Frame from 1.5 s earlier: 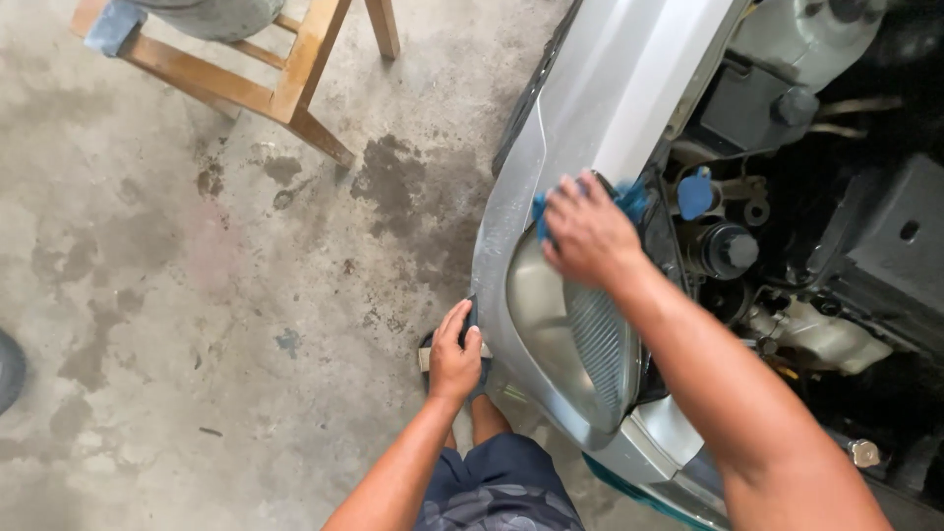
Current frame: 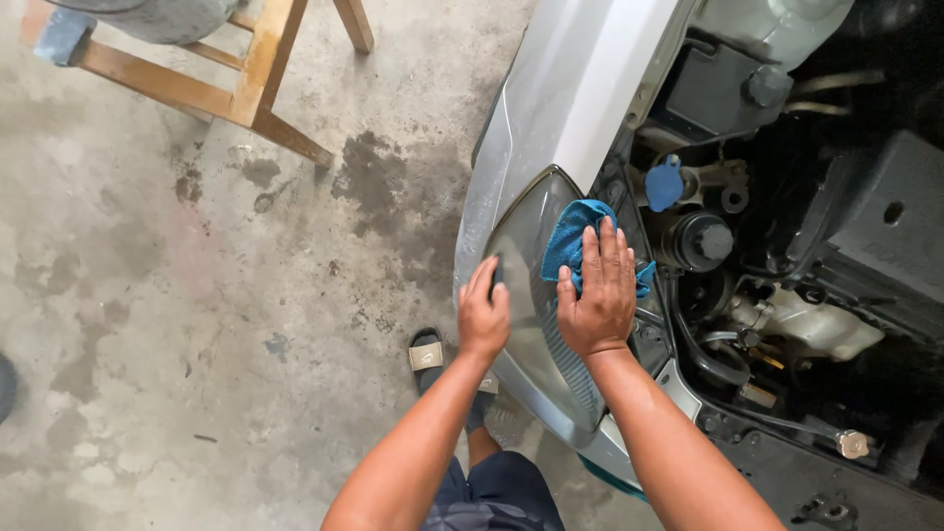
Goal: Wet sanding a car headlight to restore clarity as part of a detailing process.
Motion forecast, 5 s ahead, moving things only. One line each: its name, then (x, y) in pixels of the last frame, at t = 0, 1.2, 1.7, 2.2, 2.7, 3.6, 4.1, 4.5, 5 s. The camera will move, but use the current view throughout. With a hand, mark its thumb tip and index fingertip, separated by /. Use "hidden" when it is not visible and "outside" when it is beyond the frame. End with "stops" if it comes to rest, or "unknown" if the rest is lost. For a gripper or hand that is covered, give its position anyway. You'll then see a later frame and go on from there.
blue cloth: (587, 248) (589, 257) (589, 246) (592, 250) (591, 251) (598, 257) (603, 257) (595, 331) (598, 322)
dark gray sanding block: (496, 276) (517, 238) (484, 279) (485, 293) (495, 260) (524, 278) (546, 292) hidden hidden
left hand: (503, 283)/(497, 255) (525, 247)/(523, 216) (493, 286)/(487, 262) (488, 297)/(485, 274) (496, 266)/(491, 245) (548, 279)/(544, 242) (555, 315)/(560, 280) (568, 273)/(571, 234) (568, 299)/(575, 264)
right hand: (566, 272)/(592, 230) (567, 274)/(592, 231) (568, 272)/(595, 230) (569, 271)/(595, 228) (569, 273)/(595, 230) (585, 277)/(599, 230) (586, 280)/(599, 235) (573, 359)/(593, 321) (571, 359)/(593, 317)

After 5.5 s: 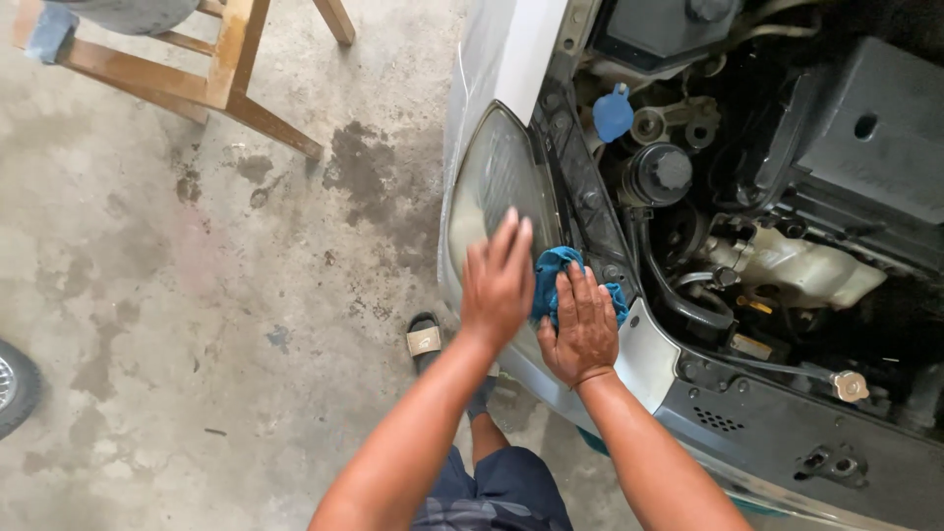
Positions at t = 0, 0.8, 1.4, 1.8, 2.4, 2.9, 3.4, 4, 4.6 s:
blue cloth: (569, 286) (567, 286) (567, 288) (566, 291) (562, 265) (535, 199) (507, 166) (505, 307) (567, 224)
dark gray sanding block: hidden (490, 187) hidden hidden (494, 282) (436, 297) (414, 315) (422, 319) (485, 283)
left hand: (525, 260)/(525, 223) (503, 220)/(492, 182) (516, 256)/(510, 217) (516, 220)/(514, 176) (504, 303)/(505, 267) (445, 308)/(432, 282) (421, 322)/(410, 300) (426, 325)/(417, 306) (501, 299)/(486, 273)
right hand: (546, 320)/(563, 274) (544, 322)/(564, 275) (545, 319)/(565, 275) (542, 319)/(562, 274) (531, 284)/(553, 239) (469, 233)/(474, 172) (476, 202)/(476, 181) (506, 339)/(500, 316) (544, 241)/(557, 206)

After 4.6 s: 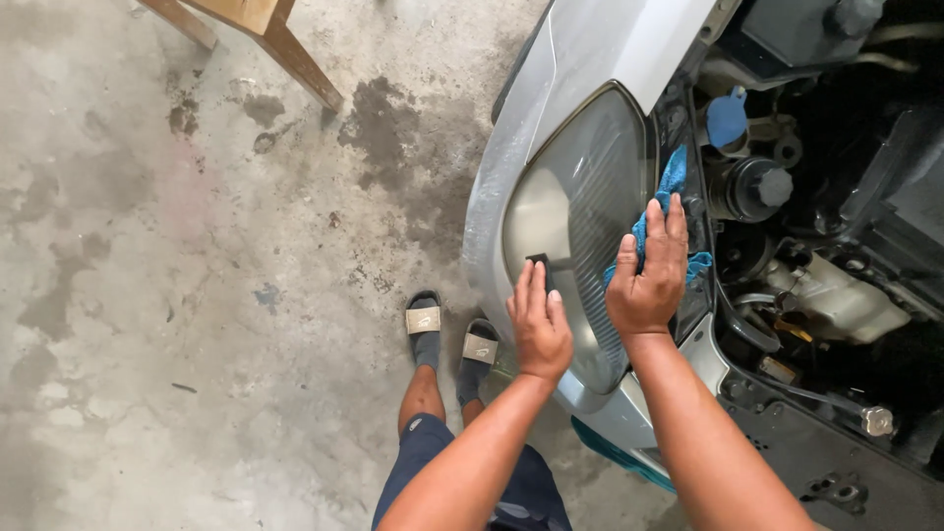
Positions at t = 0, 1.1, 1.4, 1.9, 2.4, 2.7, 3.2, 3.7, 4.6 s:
blue cloth: (659, 224) (643, 219) (641, 223) (637, 219) (637, 219) (636, 223) (646, 221) stops
dark gray sanding block: (538, 274) (508, 293) (502, 269) (513, 304) (535, 318) (520, 262) (550, 257) (554, 277) (551, 225)
left hand: (555, 295)/(540, 264) (520, 302)/(511, 276) (509, 282)/(500, 254) (521, 315)/(510, 289) (547, 335)/(535, 306) (536, 282)/(522, 252) (565, 279)/(551, 244) (575, 302)/(561, 269) (568, 250)/(553, 213)
right hand: (628, 239)/(652, 203) (616, 241)/(639, 204) stops

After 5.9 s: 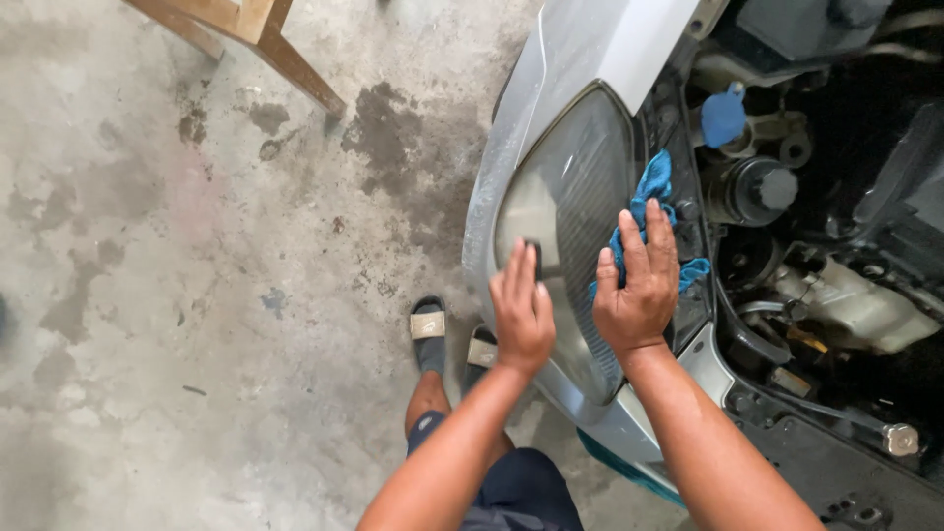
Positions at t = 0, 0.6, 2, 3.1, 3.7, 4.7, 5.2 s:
blue cloth: (647, 221) (643, 222) (644, 219) (651, 222) (528, 240) (572, 346) (624, 395)
dark gray sanding block: (531, 261) (541, 291) (505, 223) (555, 191) (436, 278) (456, 312) (485, 377)
left hand: (540, 290)/(530, 250) (542, 314)/(537, 274) (503, 240)/(504, 205) (549, 218)/(550, 172) (437, 290)/(434, 261) (455, 327)/(455, 296) (481, 391)/(486, 357)
right hand: (605, 253)/(622, 215) (605, 252)/(624, 214) (606, 254)/(623, 215) (602, 257)/(630, 213) (498, 275)/(499, 240) (572, 378)/(554, 349) (608, 434)/(608, 426)

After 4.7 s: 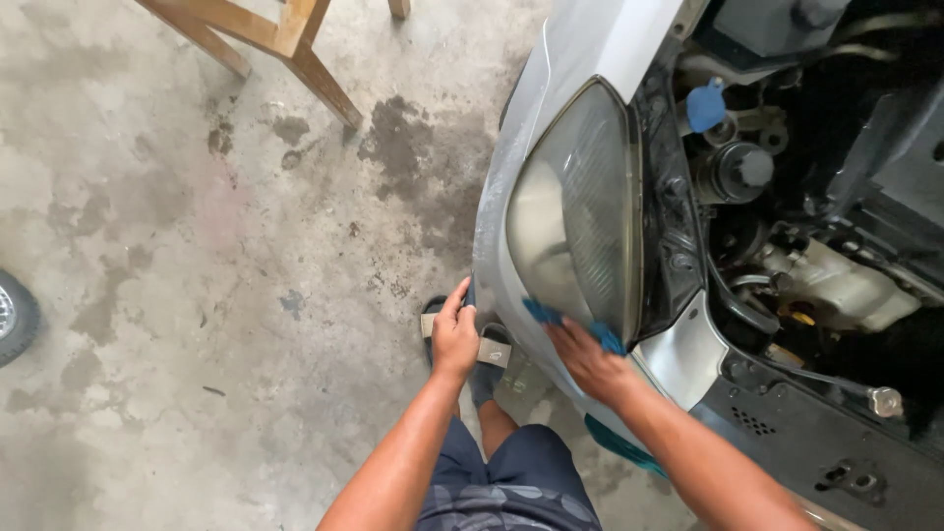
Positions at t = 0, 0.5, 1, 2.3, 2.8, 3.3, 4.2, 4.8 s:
blue cloth: (575, 324) (623, 365) (557, 389) outside outside outside outside outside
dark gray sanding block: (469, 295) (496, 350) (477, 406) (84, 174) outside outside outside outside
left hand: (468, 307)/(468, 280) (493, 362)/(497, 332) (460, 403)/(479, 360) (47, 166)/(79, 136) outside outside outside outside
right hand: (576, 357)/(559, 331) (609, 405)/(609, 399) (584, 373)/(569, 345) outside outside (279, 35)/outside outside (280, 25)/(308, 29)

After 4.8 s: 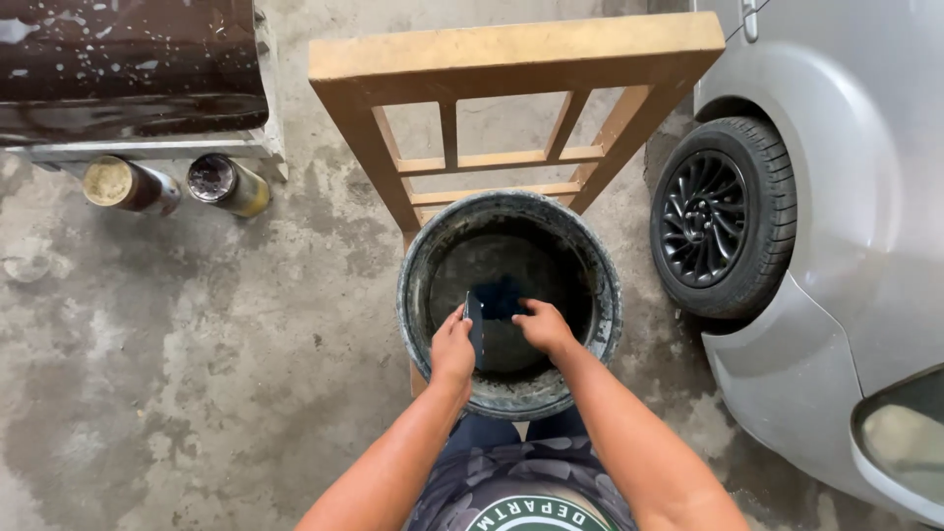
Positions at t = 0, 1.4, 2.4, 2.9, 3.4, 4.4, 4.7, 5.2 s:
blue cloth: (500, 298) (522, 288) (846, 468) outside outside outside outside (914, 428)
dark gray sanding block: (474, 327) hidden (765, 449) (909, 497) outside outside outside outside
left hand: (466, 322)/(469, 305) (500, 303)/(503, 282) (779, 444)/(788, 419) (932, 493)/(929, 477) outside outside outside outside
right hand: (514, 317)/(521, 300) (512, 278)/(508, 286) (806, 446)/(789, 433) (940, 513)/(929, 505) outside outside outside (902, 420)/(880, 412)

